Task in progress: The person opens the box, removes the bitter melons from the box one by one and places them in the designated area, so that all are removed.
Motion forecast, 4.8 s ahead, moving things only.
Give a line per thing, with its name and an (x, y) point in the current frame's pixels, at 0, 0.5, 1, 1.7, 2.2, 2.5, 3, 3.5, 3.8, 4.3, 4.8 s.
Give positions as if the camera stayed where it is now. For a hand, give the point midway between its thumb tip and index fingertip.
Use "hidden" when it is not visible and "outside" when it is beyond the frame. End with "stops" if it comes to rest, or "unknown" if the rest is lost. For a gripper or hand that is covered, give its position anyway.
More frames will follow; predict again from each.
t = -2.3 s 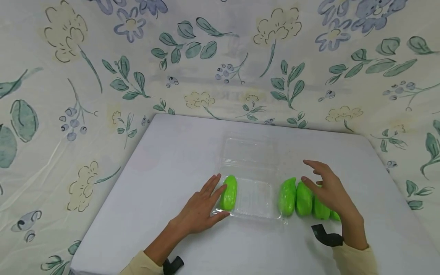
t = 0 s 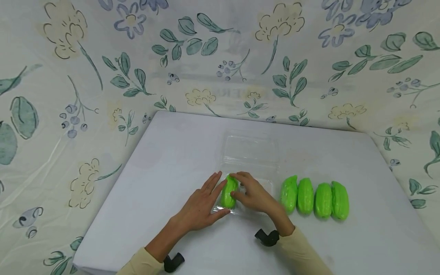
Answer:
green bitter melon: (230, 191) (229, 191) (231, 190) (242, 188) (259, 182) (276, 179) (315, 182) (343, 186) (357, 191) (365, 198) (361, 209)
right hand: (225, 185) (221, 187) (225, 186) (236, 183) (254, 178) (272, 175) (312, 176) (341, 180) (357, 183) (364, 190) (358, 199)

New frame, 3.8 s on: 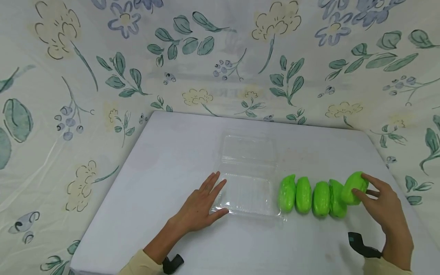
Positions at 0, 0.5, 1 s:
green bitter melon: (354, 189) (362, 196) (358, 206)
right hand: (354, 181) (361, 187) (355, 197)

